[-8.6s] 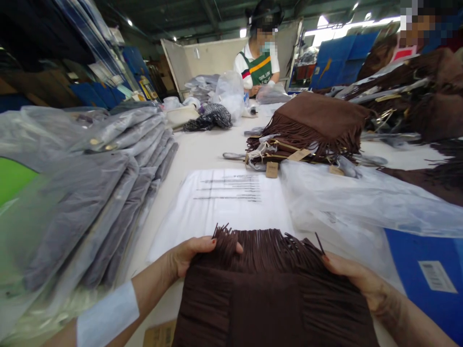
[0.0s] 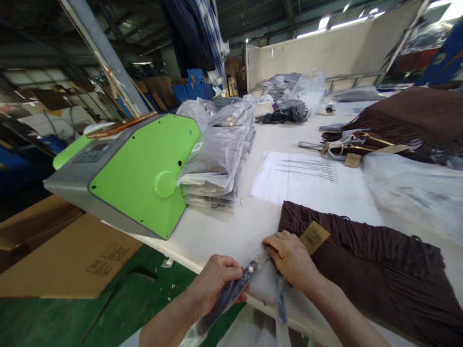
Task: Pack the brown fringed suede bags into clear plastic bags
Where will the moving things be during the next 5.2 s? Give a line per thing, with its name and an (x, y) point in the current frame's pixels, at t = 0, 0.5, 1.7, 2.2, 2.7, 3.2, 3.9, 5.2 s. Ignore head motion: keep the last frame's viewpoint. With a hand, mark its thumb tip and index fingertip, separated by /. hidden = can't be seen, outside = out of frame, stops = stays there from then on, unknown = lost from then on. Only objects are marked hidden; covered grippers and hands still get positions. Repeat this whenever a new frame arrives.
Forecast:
left hand: (247, 273)/(242, 276) (252, 285)/(246, 275) (242, 279)/(239, 274) (241, 273)/(240, 274) (241, 273)/(240, 280) (240, 279)/(242, 274) (244, 280)/(241, 279) (244, 279)/(238, 283)
right hand: (266, 246)/(263, 249) (272, 255)/(269, 255) (256, 271)/(242, 259) (246, 280)/(242, 282) (249, 278)/(238, 272) (249, 282)/(244, 283) (251, 273)/(247, 280) (246, 279)/(248, 292)

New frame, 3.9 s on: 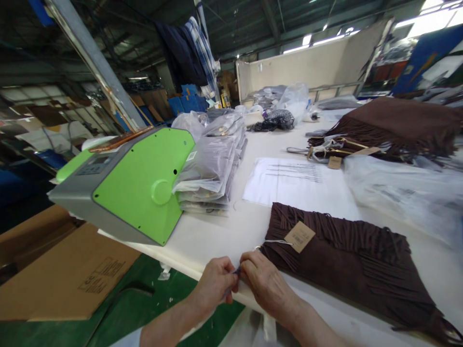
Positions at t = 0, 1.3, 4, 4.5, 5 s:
brown fringed suede bag with strap: (340, 262) (345, 259) hidden hidden (330, 262)
right hand: (247, 271)/(244, 278) (242, 275)/(244, 289) unknown

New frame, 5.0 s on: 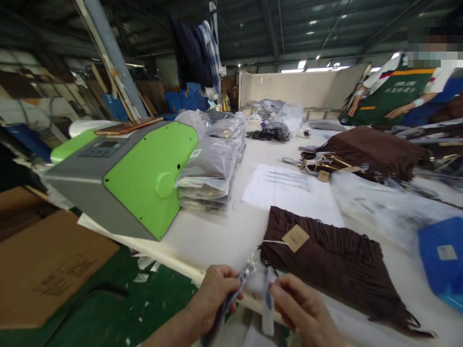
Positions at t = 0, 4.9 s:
left hand: (242, 285)/(243, 285) (313, 258)/(314, 254)

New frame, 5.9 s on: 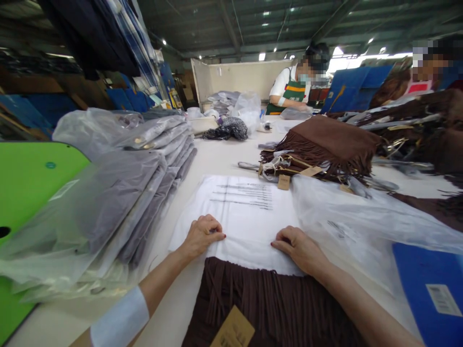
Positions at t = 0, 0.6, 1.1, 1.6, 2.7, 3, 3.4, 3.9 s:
clear plastic bag with printed text: (242, 214) (241, 213) (241, 213) (241, 212) (259, 215) (256, 217) (254, 219) (250, 225)
left hand: (222, 235)/(220, 237) (223, 231)/(219, 234) (236, 244)/(235, 240) (239, 248)/(228, 239) (207, 221)/(203, 225) (206, 225)/(203, 231) (210, 245)/(212, 258) (205, 250)/(211, 266)
right hand: (274, 239)/(277, 246) (278, 255)/(271, 255) (273, 243)/(278, 246) (272, 248)/(283, 249) (346, 252)/(350, 251) (354, 264)/(359, 259) (358, 288)/(362, 296) (363, 296)/(354, 300)

